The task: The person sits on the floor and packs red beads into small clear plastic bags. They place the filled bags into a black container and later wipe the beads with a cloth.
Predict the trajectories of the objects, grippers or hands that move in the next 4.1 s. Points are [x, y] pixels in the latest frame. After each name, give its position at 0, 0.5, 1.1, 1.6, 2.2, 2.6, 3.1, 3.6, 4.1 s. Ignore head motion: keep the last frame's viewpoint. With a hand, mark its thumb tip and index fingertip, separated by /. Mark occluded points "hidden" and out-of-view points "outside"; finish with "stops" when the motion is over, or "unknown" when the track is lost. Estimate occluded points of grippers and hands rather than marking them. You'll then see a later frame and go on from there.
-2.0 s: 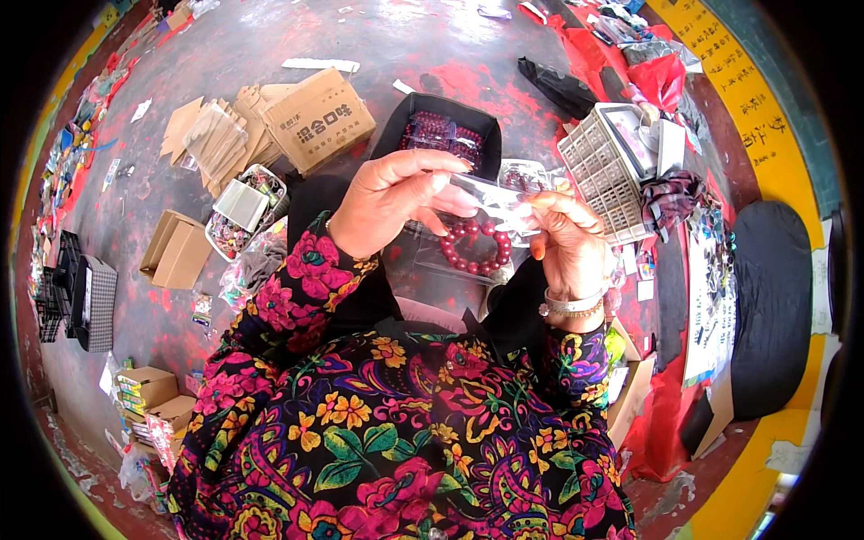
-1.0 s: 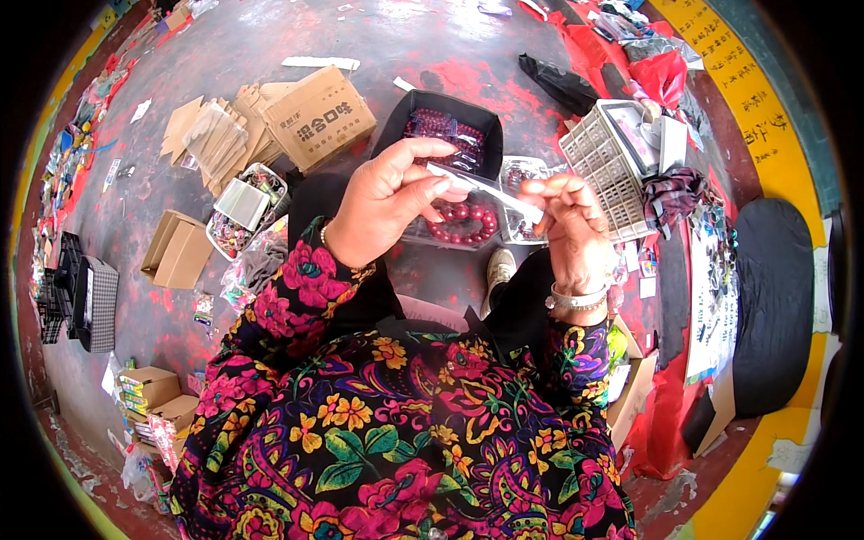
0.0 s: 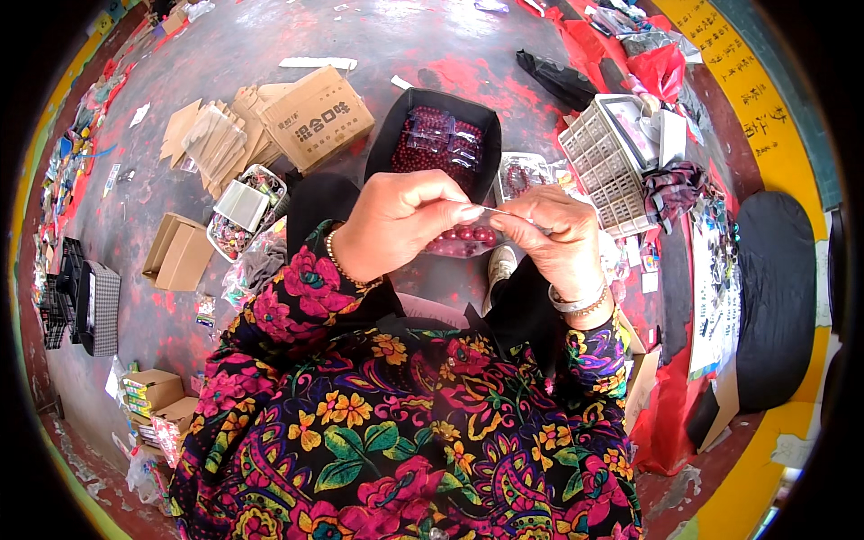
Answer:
clear plastic bag with red bead bracelet: [466, 235] [464, 244] [462, 239] [454, 275] [449, 288] [442, 297] [447, 272] [485, 221] [470, 193]
left hand: [465, 208]/[466, 211] [450, 203]/[453, 215] [414, 187]/[434, 187] [443, 266]/[443, 256] [402, 278]/[407, 267] [389, 292]/[393, 284] [375, 246]/[381, 241] [454, 215]/[477, 215] [448, 188]/[468, 183]
right hand: [498, 225]/[504, 218] [524, 239]/[525, 234] [528, 230]/[517, 229] [470, 271]/[469, 263] [487, 296]/[489, 282] [492, 308]/[492, 298] [511, 272]/[504, 264] [562, 195]/[535, 191] [508, 225]/[501, 214]

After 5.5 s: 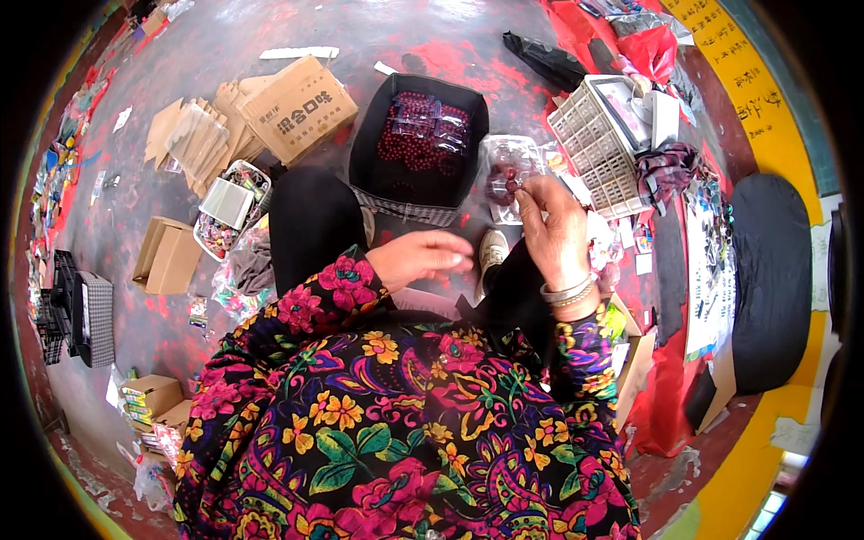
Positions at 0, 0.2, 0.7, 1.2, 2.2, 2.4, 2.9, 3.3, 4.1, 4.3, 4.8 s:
clear plastic bag with red bead bracelet: [508, 180] [493, 179] [454, 229] [465, 211] [461, 236] [462, 234] [436, 209] [442, 207] [436, 210] [416, 189] [465, 187]
left hand: [455, 251]/[467, 244] [449, 249]/[458, 251] [430, 239]/[461, 176] [452, 222]/[468, 209] [451, 234]/[473, 227] [445, 224]/[472, 224] [424, 210]/[448, 204] [431, 220]/[459, 210] [433, 227]/[448, 199] [418, 207]/[424, 177] [366, 182]/[422, 167]
right hand: [523, 194]/[526, 193] [536, 187]/[540, 186] [499, 215]/[495, 213] [492, 196]/[488, 188] [479, 200]/[471, 196] [482, 193]/[473, 190] [476, 207]/[467, 206] [492, 205]/[477, 202] [498, 219]/[485, 213] [492, 225]/[473, 221] [517, 219]/[512, 213]

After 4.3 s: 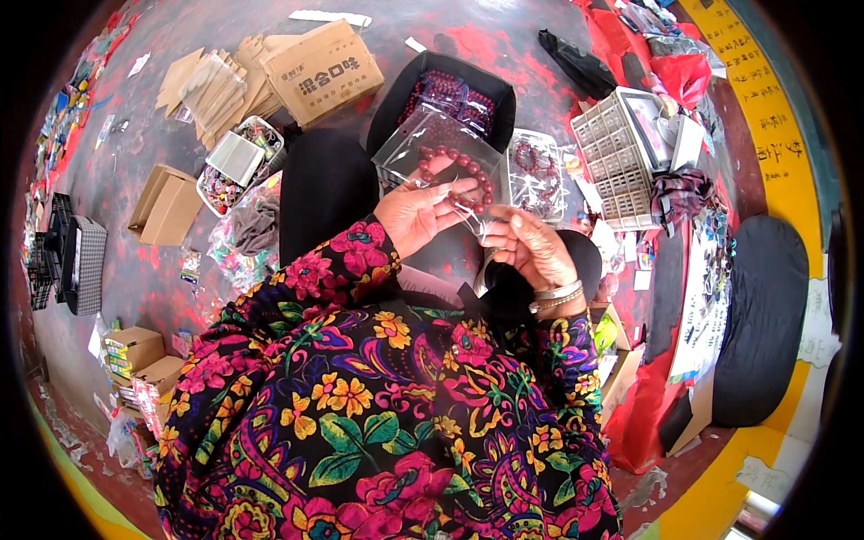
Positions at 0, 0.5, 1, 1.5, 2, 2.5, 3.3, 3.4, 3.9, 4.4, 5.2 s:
clear plastic bag with red bead bracelet: [443, 169] [494, 175] [494, 207] [488, 187] [492, 210] [468, 224] [484, 222] [483, 217] [496, 210] [512, 225] [505, 204]
left hand: [443, 187]/[453, 157] [396, 153]/[454, 147] [456, 206]/[481, 202] [447, 191]/[478, 201] [456, 194]/[479, 189] [439, 177]/[451, 189] [444, 200]/[458, 204] [445, 197]/[456, 200] [453, 211]/[472, 208] [495, 221]/[512, 215] [489, 207]/[503, 199]
right hand: [516, 218]/[496, 210] [542, 216]/[537, 209] [553, 205]/[545, 215] [558, 179]/[545, 179] [568, 242]/[527, 208] [515, 235]/[497, 238] [548, 212]/[519, 210] [551, 209]/[521, 203] [551, 214]/[542, 211] [553, 205]/[538, 192] [558, 198]/[548, 192]

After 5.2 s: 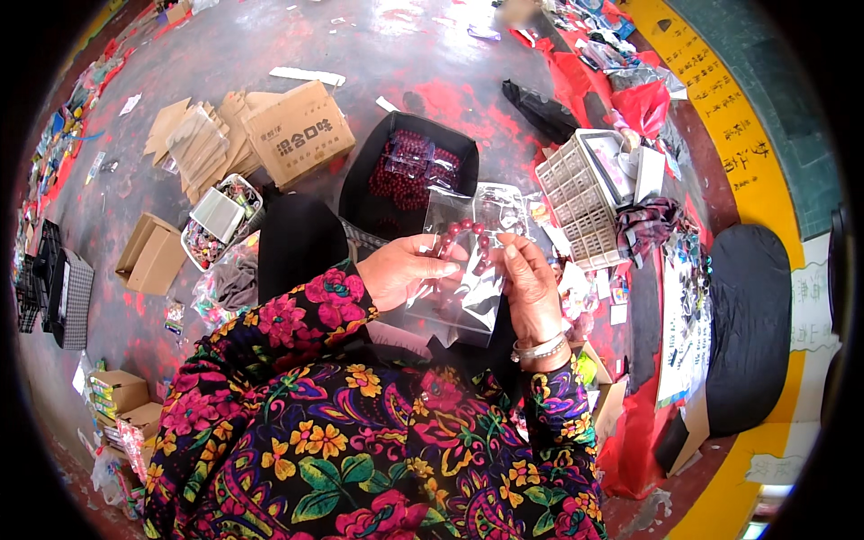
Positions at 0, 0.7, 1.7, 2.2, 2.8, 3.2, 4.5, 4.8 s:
clear plastic bag with red bead bracelet: [463, 259] [469, 274] [475, 265] [480, 239] [472, 233] [476, 227] [566, 312] [543, 297]
left hand: [448, 263]/[461, 254] [456, 281]/[473, 272] [409, 162]/[442, 182] [449, 253]/[465, 255] [443, 244]/[457, 243] [432, 254]/[443, 243] [398, 238]/[403, 241] [393, 248]/[396, 251]
right hand: [511, 248]/[502, 244] [512, 235]/[503, 232] [535, 227]/[521, 226] [540, 213]/[521, 204] [479, 251]/[468, 242] [470, 264]/[461, 250] [560, 336]/[562, 335] [541, 312]/[543, 306]

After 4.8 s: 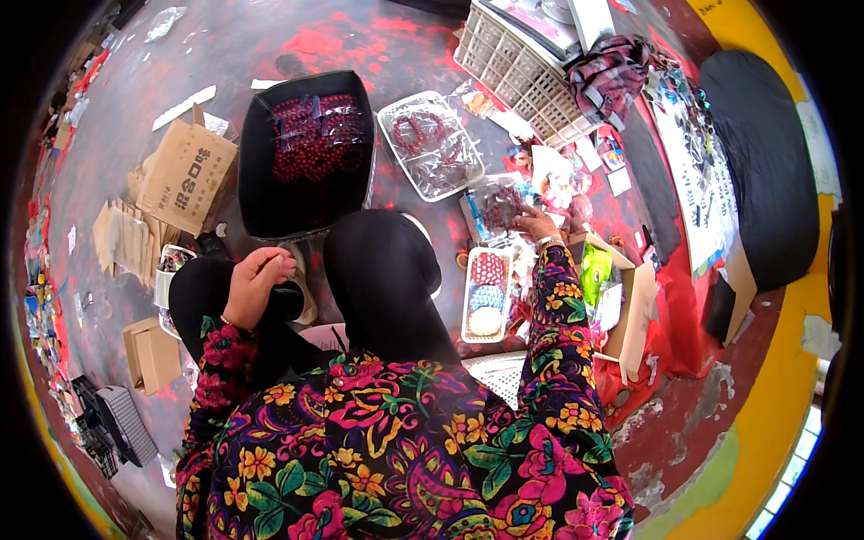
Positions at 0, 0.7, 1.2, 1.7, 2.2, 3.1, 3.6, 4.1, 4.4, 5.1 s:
gray-mauve cloth: [206, 336] [206, 336] [206, 336] [206, 336] [206, 336] [163, 351] [189, 340] [219, 165] [344, 111] [422, 199]
left hand: [277, 258]/[286, 255] [289, 257]/[296, 259] [233, 273]/[240, 270] [247, 373]/[247, 347] [231, 362]/[235, 361] [157, 359]/[159, 353] [179, 343]/[182, 343] [211, 217]/[211, 184] [270, 121]/[274, 122] [319, 221]/[319, 217]
right hand: [515, 219]/[517, 209] [527, 207]/[540, 196] [348, 231]/[341, 208] [352, 208]/[350, 192] [338, 215]/[343, 205] [348, 215]/[351, 201] [354, 207]/[358, 199] [270, 127]/[237, 140] [312, 119]/[314, 99] [421, 143]/[397, 126]

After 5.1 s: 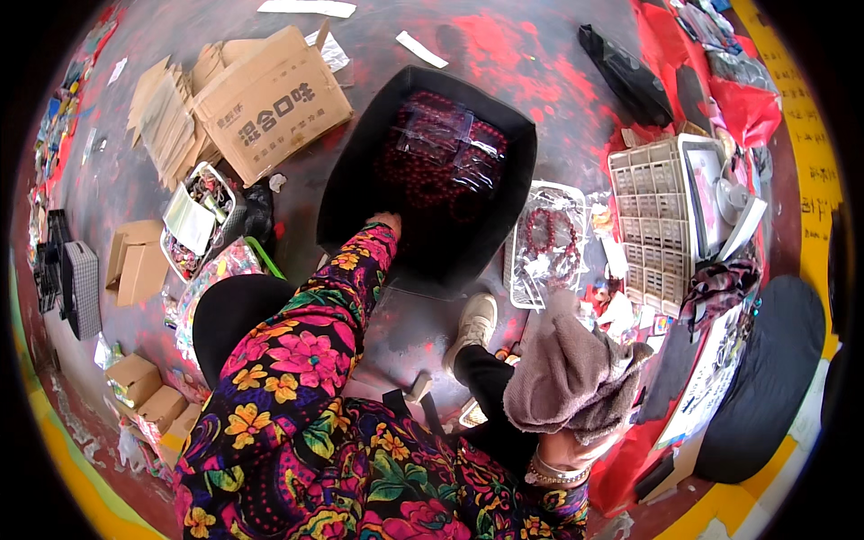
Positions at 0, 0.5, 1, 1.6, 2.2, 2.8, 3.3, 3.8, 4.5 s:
gray-mauve cloth: [574, 375] [614, 296] [529, 345] [581, 241] [598, 246] [594, 236] [567, 251] [566, 247] [576, 239]
red bead bracelet: hidden [470, 232] [494, 393] [534, 311] [539, 307] [543, 281] [517, 313] [522, 268] [528, 317]
left hand: [391, 227]/[391, 219] [472, 212]/[477, 213] [546, 343]/[557, 345] [585, 267]/[570, 298] [574, 254]/[581, 271] [544, 222]/[562, 253] [562, 251]/[534, 305] [530, 233]/[552, 271] [529, 242]/[530, 303]
right hand: [633, 384]/[625, 343] [667, 343]/[662, 312] [538, 388]/[569, 331] [644, 233]/[591, 226] [608, 269]/[592, 244] [610, 253]/[596, 219] [594, 247]/[542, 260] [589, 253]/[575, 225] [636, 235]/[609, 214]

